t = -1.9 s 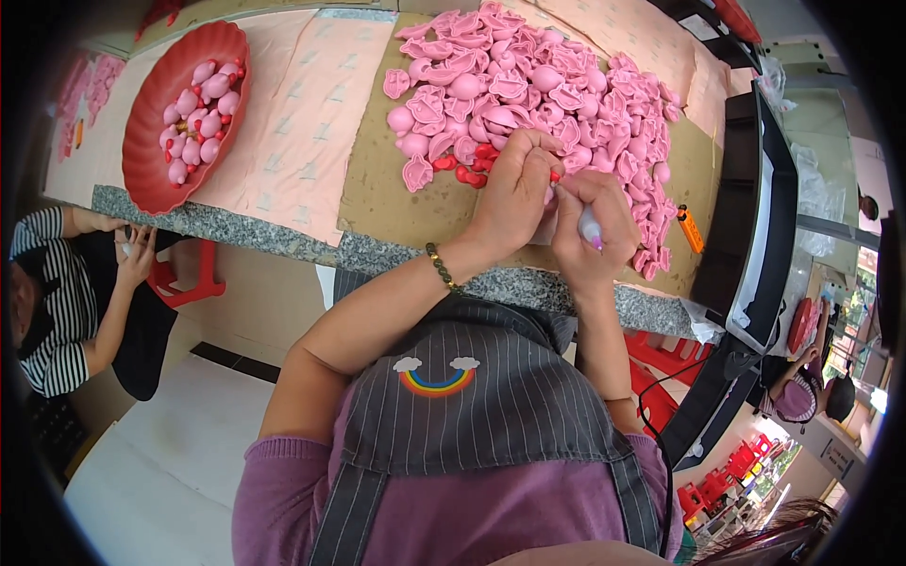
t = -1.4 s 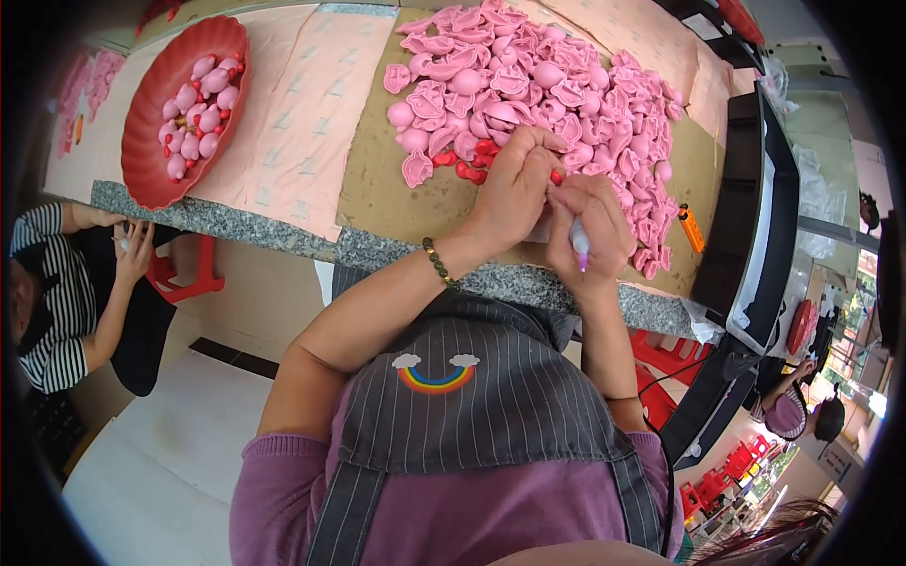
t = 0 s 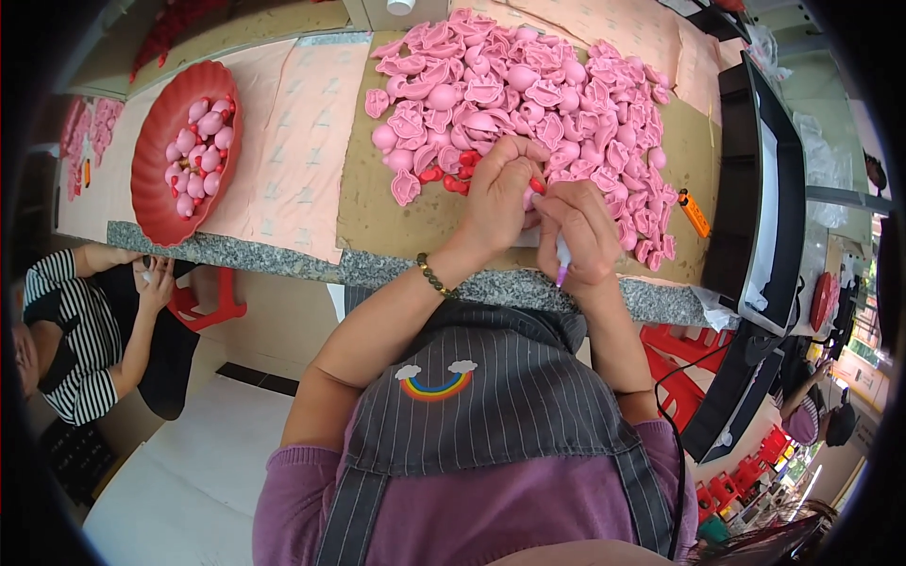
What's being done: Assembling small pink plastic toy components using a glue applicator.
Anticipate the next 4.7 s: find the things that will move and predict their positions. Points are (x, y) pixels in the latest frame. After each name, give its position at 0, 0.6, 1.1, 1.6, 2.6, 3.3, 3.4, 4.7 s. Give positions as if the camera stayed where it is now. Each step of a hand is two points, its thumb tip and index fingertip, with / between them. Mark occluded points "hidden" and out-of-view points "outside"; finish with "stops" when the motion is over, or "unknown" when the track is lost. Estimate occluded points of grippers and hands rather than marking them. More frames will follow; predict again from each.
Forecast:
pink toy figure with red collar: (532, 192) (523, 189) (529, 187) (502, 170) (393, 225) (179, 238) (183, 234) (168, 228)
small white glue bottle with purple nozzle: (563, 255) (590, 256) (558, 252) (577, 226) (587, 217) (414, 259) (332, 267) (211, 242)
pale pink table cover sheet: (258, 153) (258, 153) (258, 153) (258, 153) (258, 153) (258, 153) (258, 153) (121, 198)
left hand: (523, 159)/(542, 157) (502, 134)/(542, 170) (505, 138)/(540, 167) (472, 120)/(522, 151) (376, 216)/(397, 197) (158, 236)/(161, 225) (161, 232)/(166, 220) (150, 218)/(153, 216)
right hand: (551, 211)/(549, 194) (563, 206)/(568, 204) (550, 198)/(550, 195) (556, 190)/(559, 187) (562, 186)/(563, 179) (383, 243)/(372, 244) (313, 260)/(296, 261) (215, 247)/(200, 229)

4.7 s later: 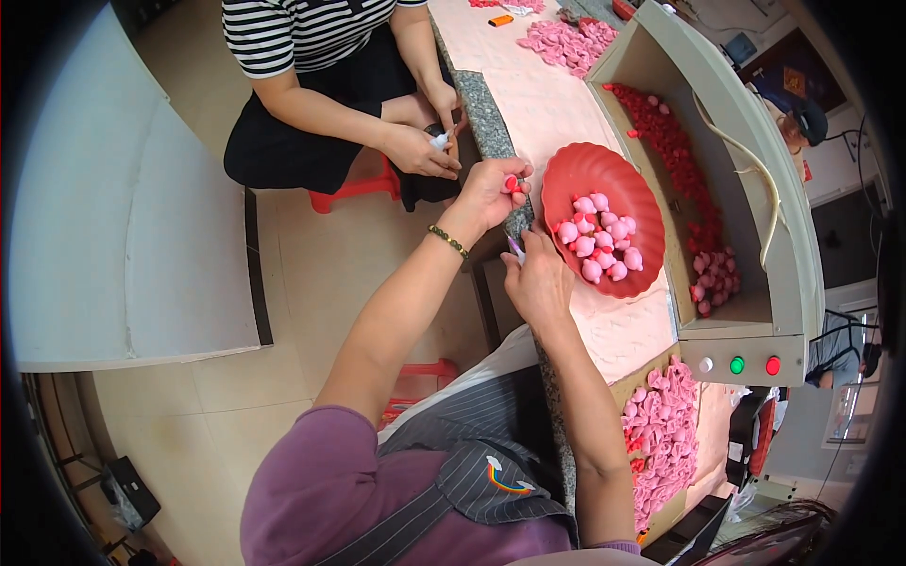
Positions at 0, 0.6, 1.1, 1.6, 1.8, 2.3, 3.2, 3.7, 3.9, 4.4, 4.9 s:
pink toy figure with red collar: (514, 185) (519, 181) (512, 161) (505, 143) (533, 162) (533, 157) (530, 139) hidden hidden hidden hidden
small white glue bottle with purple nozzle: (517, 252) (521, 242) (532, 244) (531, 245) (534, 243) (543, 245) (547, 251) (543, 256) (544, 256) (551, 261) (554, 266)
left hand: (525, 162)/(526, 165) (531, 161)/(541, 158) (530, 153)/(553, 148) (516, 125)/(515, 131) (540, 141)/(535, 140) (549, 151)/(549, 151) (545, 128)/(544, 136) (514, 180)/(511, 174) (501, 210)/(521, 184) (491, 196)/(509, 171) (489, 198)/(498, 181)
right hand: (513, 258)/(527, 237) (513, 252)/(534, 225) (518, 250)/(541, 220) (517, 250)/(541, 220) (517, 249)/(540, 219) (521, 248)/(542, 218) (524, 250)/(548, 220) (522, 253)/(545, 221) (524, 254)/(546, 223) (527, 256)/(543, 227) (529, 259)/(539, 235)

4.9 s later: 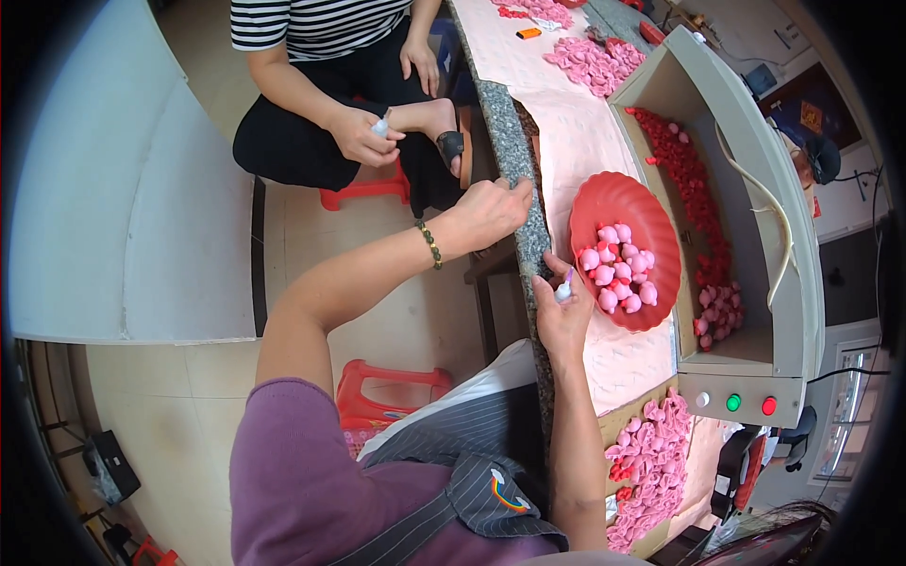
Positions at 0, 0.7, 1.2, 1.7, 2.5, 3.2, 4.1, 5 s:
pink toy figure with red collar: hidden hidden hidden (562, 396) (607, 462) (603, 467) (592, 487) (603, 475)
small white glue bottle with purple nozzle: (563, 289) (563, 286) (580, 389) (617, 479) (611, 506) stops
small gray metal blade: (521, 184) (539, 259) (552, 328) (611, 458) (615, 475) (610, 476) (617, 481) (607, 480)
left hand: (503, 214)/(515, 197) (511, 218)/(505, 213) (532, 346)/(531, 341) (565, 418)/(586, 384) (605, 461)/(619, 450) (606, 457)/(618, 452) (582, 498)/(615, 467) (595, 483)/(615, 466)
right hand: (539, 280)/(551, 257) (537, 280)/(546, 261) (548, 376)/(558, 347) (604, 462)/(605, 463) (605, 485)/(608, 480) (603, 484)/(605, 482) stops

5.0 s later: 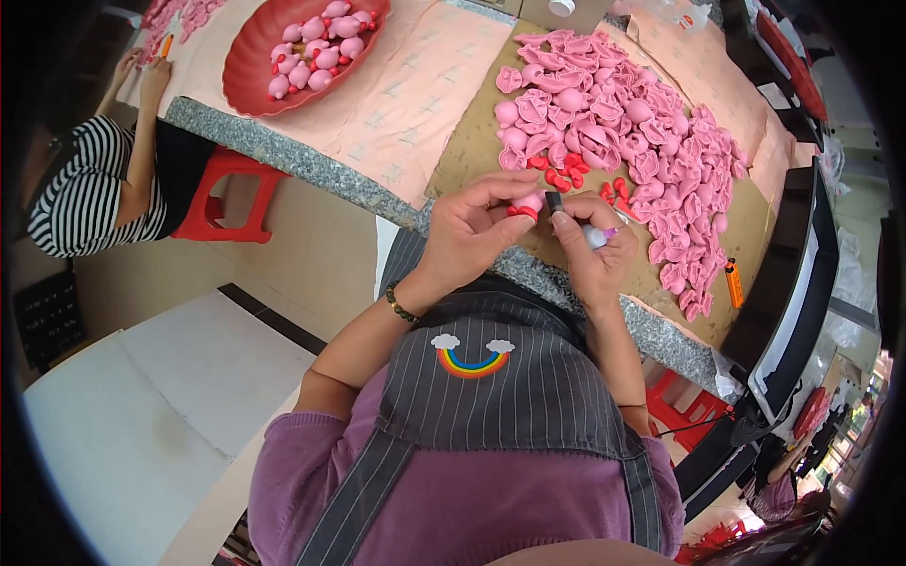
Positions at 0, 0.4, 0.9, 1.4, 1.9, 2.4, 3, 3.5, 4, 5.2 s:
small white glue bottle with purple nozzle: (596, 236) (590, 237) (576, 246) (570, 247) (568, 254) (555, 262) (552, 263) (551, 263) (550, 261) (576, 252)
small gray metal blade: (553, 204) (545, 202) (531, 212) (528, 211) (535, 209) (526, 212) (527, 214) (528, 212) (531, 211) (538, 212)
left hand: (531, 223)/(531, 182) (528, 227)/(532, 184) (523, 232)/(536, 194) (518, 231)/(531, 205) (519, 228)/(533, 201) (518, 228)/(529, 203) (521, 224)/(529, 201) (522, 223)/(539, 195) (525, 217)/(538, 192) (525, 211)/(533, 184)
right hand: (558, 216)/(560, 216) (552, 216)/(555, 216) (548, 223)/(548, 221) (546, 222)/(549, 220) (550, 226)/(555, 218) (542, 245)/(544, 218) (540, 253)/(544, 217) (544, 252)/(546, 214) (543, 249)/(548, 213) (551, 225)/(552, 221)

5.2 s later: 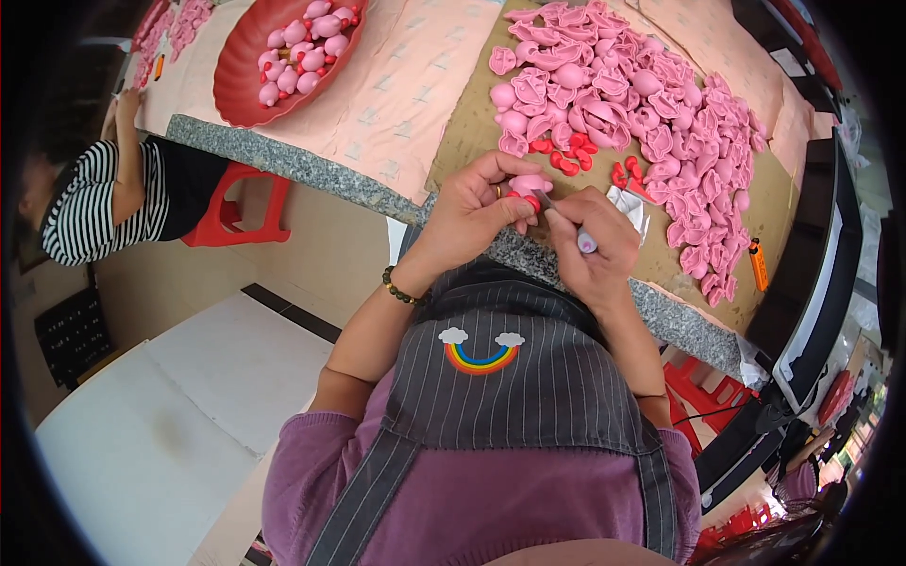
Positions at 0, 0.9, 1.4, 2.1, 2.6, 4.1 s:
left hand: (530, 200)/(537, 169) (531, 210)/(539, 187) stops

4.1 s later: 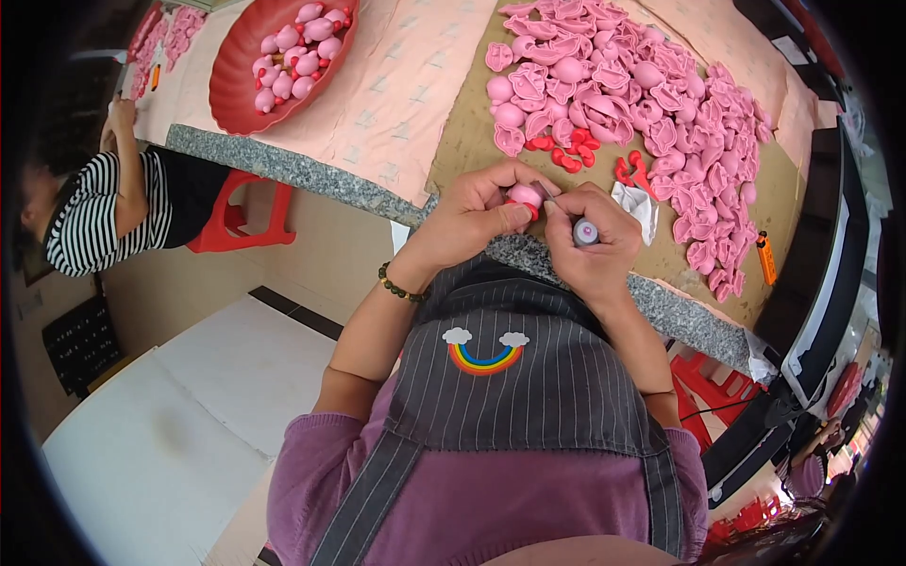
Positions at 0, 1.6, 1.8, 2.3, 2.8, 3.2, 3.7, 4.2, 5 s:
pink toy figure with red collar: (525, 200) (521, 200) (524, 199) (521, 198) (522, 199) (521, 198) (523, 198) (526, 194) (480, 196)
small white glue bottle with purple nozzle: (585, 232) (580, 234) (584, 229) (581, 231) (584, 227) (576, 239) (565, 255) (561, 258) (581, 222)
left hand: (535, 210)/(548, 189) (534, 212)/(547, 192) (532, 212)/(545, 193) (533, 212)/(544, 194) (531, 209)/(544, 194) (531, 209)/(544, 194) (535, 210)/(544, 197) (533, 209)/(541, 185) (478, 205)/(483, 179)
right hand: (556, 206)/(559, 211) (549, 211)/(552, 216) (553, 207)/(556, 212) (549, 209)/(552, 214) (550, 206)/(554, 213) (552, 210)/(553, 212) (555, 219)/(552, 212) (557, 219)/(552, 211) (569, 197)/(570, 186)

